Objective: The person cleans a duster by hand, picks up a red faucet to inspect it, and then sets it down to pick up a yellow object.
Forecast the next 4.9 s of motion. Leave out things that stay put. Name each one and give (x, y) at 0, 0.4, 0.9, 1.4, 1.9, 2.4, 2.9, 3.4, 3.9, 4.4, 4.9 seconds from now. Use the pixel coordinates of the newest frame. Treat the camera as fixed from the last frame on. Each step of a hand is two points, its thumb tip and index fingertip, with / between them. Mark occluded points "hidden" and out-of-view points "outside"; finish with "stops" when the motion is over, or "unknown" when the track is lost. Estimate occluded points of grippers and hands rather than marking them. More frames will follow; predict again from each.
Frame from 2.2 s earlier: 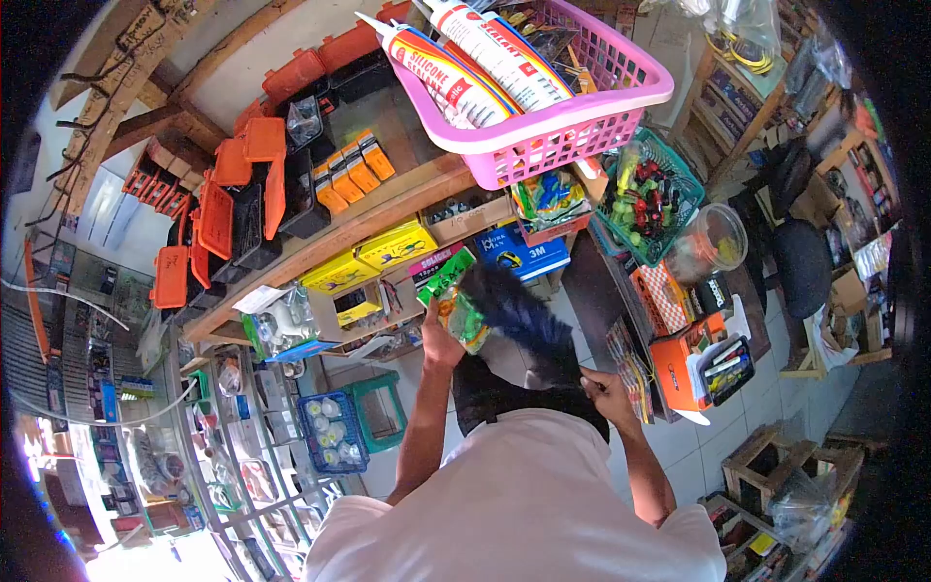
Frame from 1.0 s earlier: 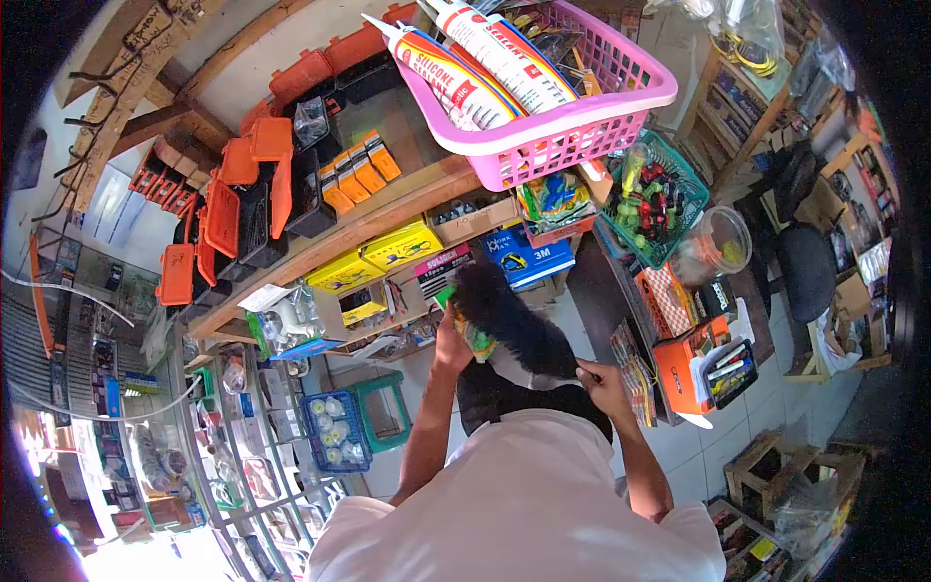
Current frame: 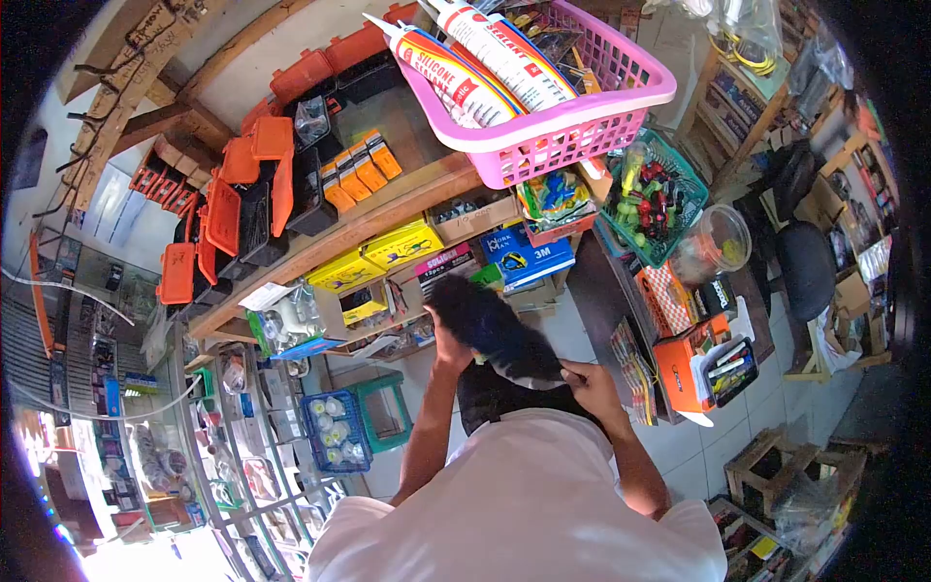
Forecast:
black feather duster with pink handle: (500, 338) (499, 339) (490, 352) (502, 344) (507, 335) (517, 325) (512, 344) (515, 367) (517, 357) (521, 331) (526, 329)
bunch of green plastic packets: (480, 311) (479, 297) (462, 293) (437, 294) (432, 296) (447, 305) (456, 323) (459, 308) (456, 351) stops
left hand: (426, 305)/(464, 288) (424, 302)/(463, 288) (404, 312)/(441, 295) (394, 307)/(431, 281) (397, 308)/(435, 282) (411, 301)/(443, 281) (437, 310)/(454, 294) (437, 332)/(458, 315) (437, 334)/(460, 317) (436, 345)/(457, 332) (438, 344)/(462, 332)
right hand: (564, 376)/(562, 362) (565, 375)/(562, 361) (559, 384)/(555, 372) (564, 382)/(563, 370) (568, 380)/(569, 369) (572, 375)/(573, 365) (578, 379)/(582, 389) (588, 388)/(602, 396) (588, 384)/(599, 394) (588, 375)/(601, 386) (590, 372)/(605, 381)

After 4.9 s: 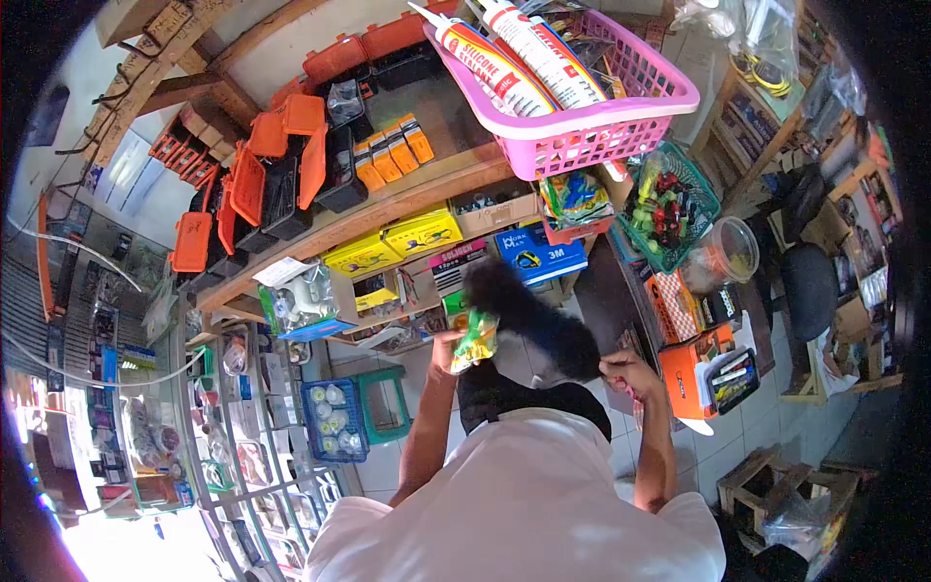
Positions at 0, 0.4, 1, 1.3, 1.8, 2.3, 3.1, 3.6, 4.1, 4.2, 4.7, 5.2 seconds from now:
black feather duster with pink handle: (541, 323) (538, 340) (526, 318) (522, 324) (532, 314) (527, 272) (448, 365) (449, 389) (497, 319) (490, 362) (490, 345) (500, 341)
bunch of green plastic packets: (473, 335) (472, 335) (465, 312) (473, 318) (484, 326) (518, 327) (514, 321) (514, 319) (443, 296) (449, 286) (440, 283) (434, 287)
left hand: (454, 330)/(478, 321) (455, 330)/(475, 318) (482, 310)/(478, 292) (482, 320)/(476, 302) (488, 317)/(484, 305) (501, 312)/(526, 306) (493, 323)/(510, 313) (496, 303)/(521, 302) (428, 295)/(445, 288) (424, 296)/(440, 283) (419, 291)/(437, 270) (431, 298)/(443, 279)
right hand: (601, 369)/(615, 378) (605, 370)/(617, 378) (587, 357)/(596, 370) (588, 362)/(591, 375) (592, 353)/(605, 367) (556, 346)/(557, 337) (533, 366)/(533, 351) (532, 377)/(523, 360) (567, 373)/(562, 360) (568, 379)/(562, 367) (563, 378)/(560, 367) (572, 375)/(571, 365)

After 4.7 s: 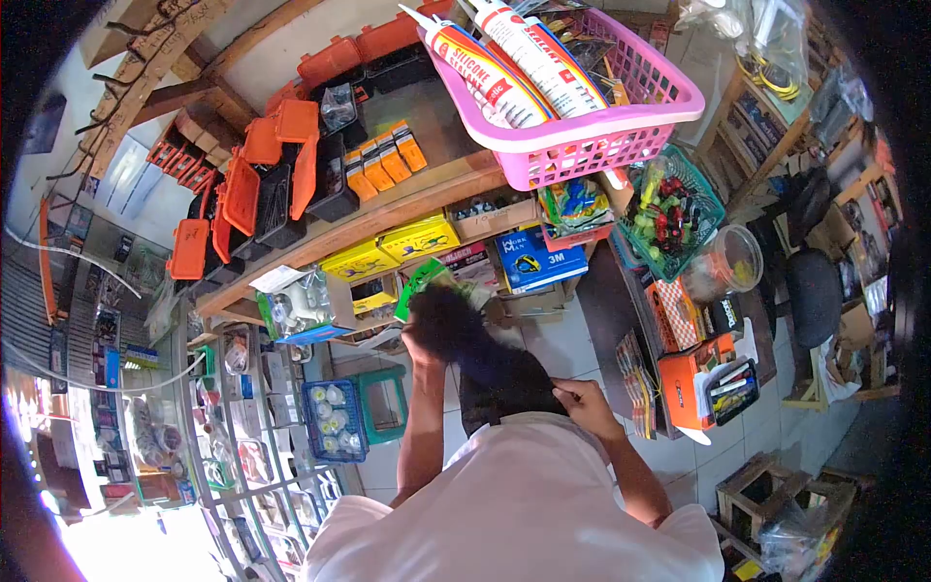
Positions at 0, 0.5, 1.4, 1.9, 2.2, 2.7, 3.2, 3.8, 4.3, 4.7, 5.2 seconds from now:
black feather duster with pink handle: (484, 355) (494, 351) (509, 326) (512, 323) (494, 333) (486, 356) (487, 352) (502, 323) (511, 315) (520, 318) (504, 352)
bunch of green plastic packets: (433, 292) (429, 296) (431, 303) (435, 309) (447, 310) (474, 295) (468, 290) (437, 307) (442, 314) (446, 327) (435, 358)
left hand: (413, 301)/(431, 279) (425, 307)/(437, 288) (394, 308)/(420, 283) (398, 306)/(430, 287) (408, 305)/(440, 288) (419, 313)/(442, 295) (467, 309)/(432, 295) (402, 303)/(426, 282) (416, 305)/(434, 289) (427, 311)/(440, 303) (419, 337)/(439, 322)
right hand: (557, 390)/(555, 378) (567, 386)/(566, 376) (564, 385)/(564, 374) (570, 381)/(568, 371) (566, 380)/(564, 370) (553, 387)/(550, 378) (552, 386)/(549, 377) (559, 380)/(558, 374) (564, 382)/(563, 373) (576, 375)/(591, 390) (571, 388)/(592, 395)

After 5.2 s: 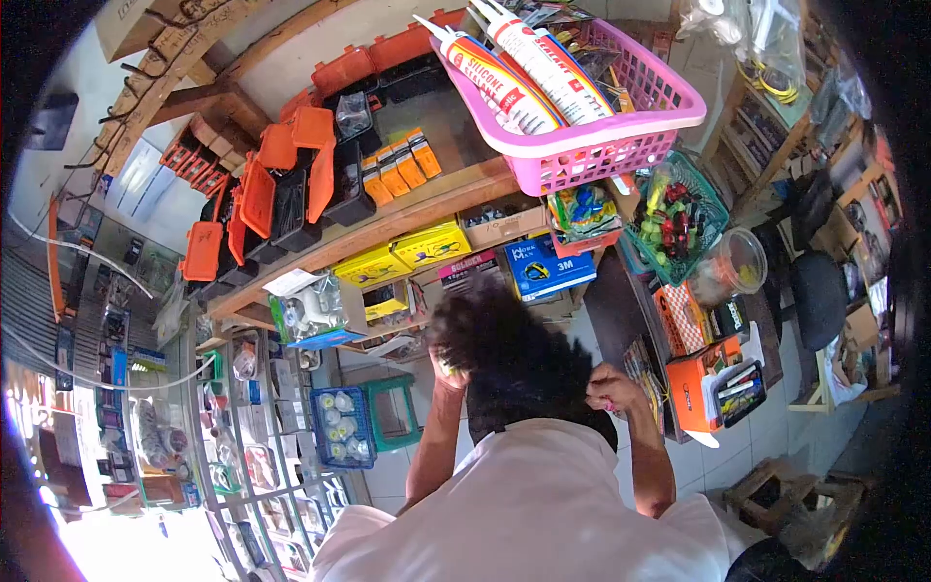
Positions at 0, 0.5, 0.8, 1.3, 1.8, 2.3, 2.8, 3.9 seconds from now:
black feather duster with pink handle: (516, 354) (515, 331) (525, 315) (468, 189) (456, 146) (468, 156) (467, 166) (467, 166)
bunch of green plastic packets: (447, 362) (458, 348) (459, 343) (478, 336) (505, 339) (558, 282) (601, 220) (592, 209)
left hand: (431, 341)/(451, 326) (441, 335)/(463, 315) (442, 337)/(462, 321) (456, 330)/(470, 318) (486, 345)/(489, 329) (529, 302)/(530, 282) (584, 239)/(580, 222) (575, 239)/(579, 218)
right hand: (582, 389)/(603, 396) (582, 373)/(601, 383) (584, 372)/(602, 381) (536, 284)/(525, 275) (458, 197)/(456, 197) (479, 214)/(475, 220) (678, 310)/(672, 290) (624, 238)/(600, 236)

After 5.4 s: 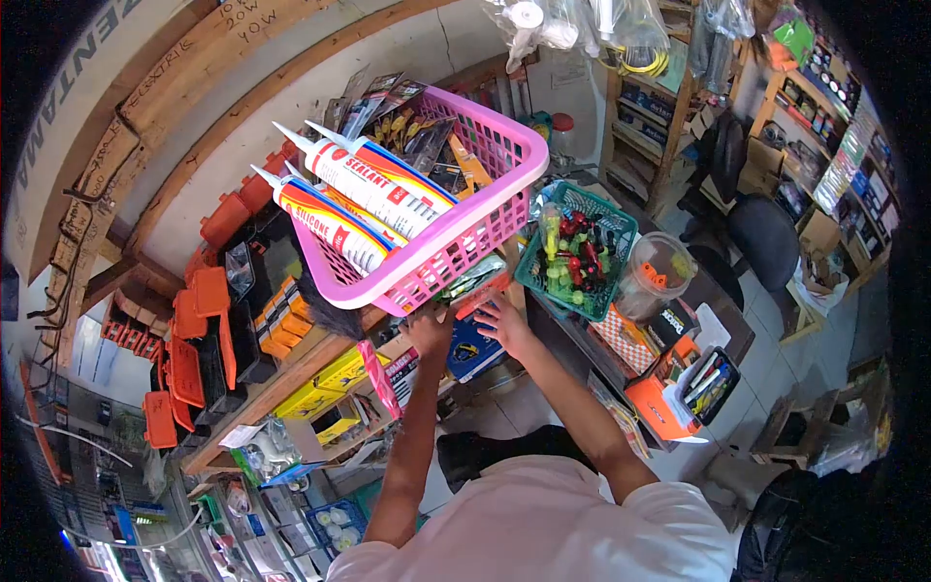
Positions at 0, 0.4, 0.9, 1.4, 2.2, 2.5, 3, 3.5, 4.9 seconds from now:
black feather duster with pink handle: (333, 307) (333, 307) (333, 307) (333, 307) (333, 307) (333, 307) (333, 307) (333, 307) (386, 469)
yellow faucets in clear plastic bag: (550, 230) (550, 230) (550, 230) (550, 230) (564, 241) (520, 385) (481, 466) (474, 496) (382, 394)
left hand: (455, 309)/(437, 307) (457, 307)/(434, 307) (457, 308)/(433, 306) (469, 353)/(441, 336) (463, 415)/(453, 402) (517, 414)/(490, 379) (494, 452)/(493, 448) (464, 476)/(483, 480) (356, 401)/(374, 396)
right hand: (495, 290)/(486, 296) (497, 275)/(513, 259) (562, 314)/(571, 294) (561, 307)/(573, 289) (564, 242)/(575, 221) (517, 382)/(519, 355) (462, 442)/(475, 428) (400, 324)/(369, 348) (462, 510)/(463, 517)

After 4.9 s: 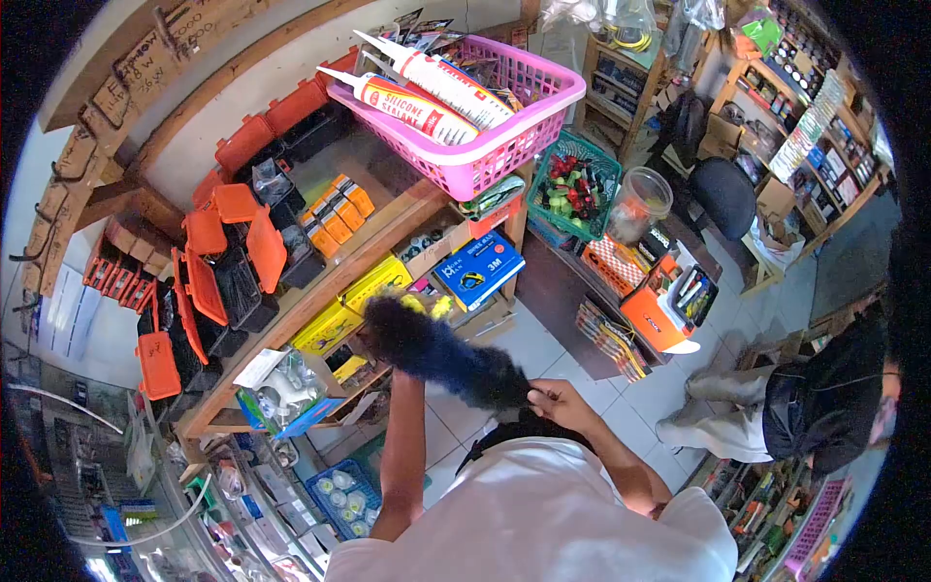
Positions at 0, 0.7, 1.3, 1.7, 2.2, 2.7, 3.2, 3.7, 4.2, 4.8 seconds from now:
black feather duster with pink handle: (451, 359) (477, 331) (462, 382) (459, 376) (435, 373) (384, 392) (389, 402) (387, 394) (380, 402) (379, 421)
yellow faucets in clear plastic bag: (417, 304) (407, 333) (400, 322) (393, 353) (374, 378) (375, 413) (364, 418) (329, 440) (337, 446) (339, 442)
left hand: (393, 311)/(410, 306) (389, 304)/(403, 296) (384, 316)/(399, 304) (386, 333)/(399, 316) (370, 363)/(354, 352) (324, 406)/(330, 380) (322, 412)/(325, 393) (325, 410)/(325, 385) (321, 412)/(326, 371) (350, 398)/(347, 376)
right hand: (530, 393)/(529, 404) (545, 394)/(558, 405) (549, 402)/(567, 413) (544, 405)/(561, 411) (523, 400)/(545, 405) (479, 404)/(502, 407) (481, 401)/(505, 401) (484, 399)/(506, 404) (475, 400)/(495, 402) (474, 413)/(473, 409)

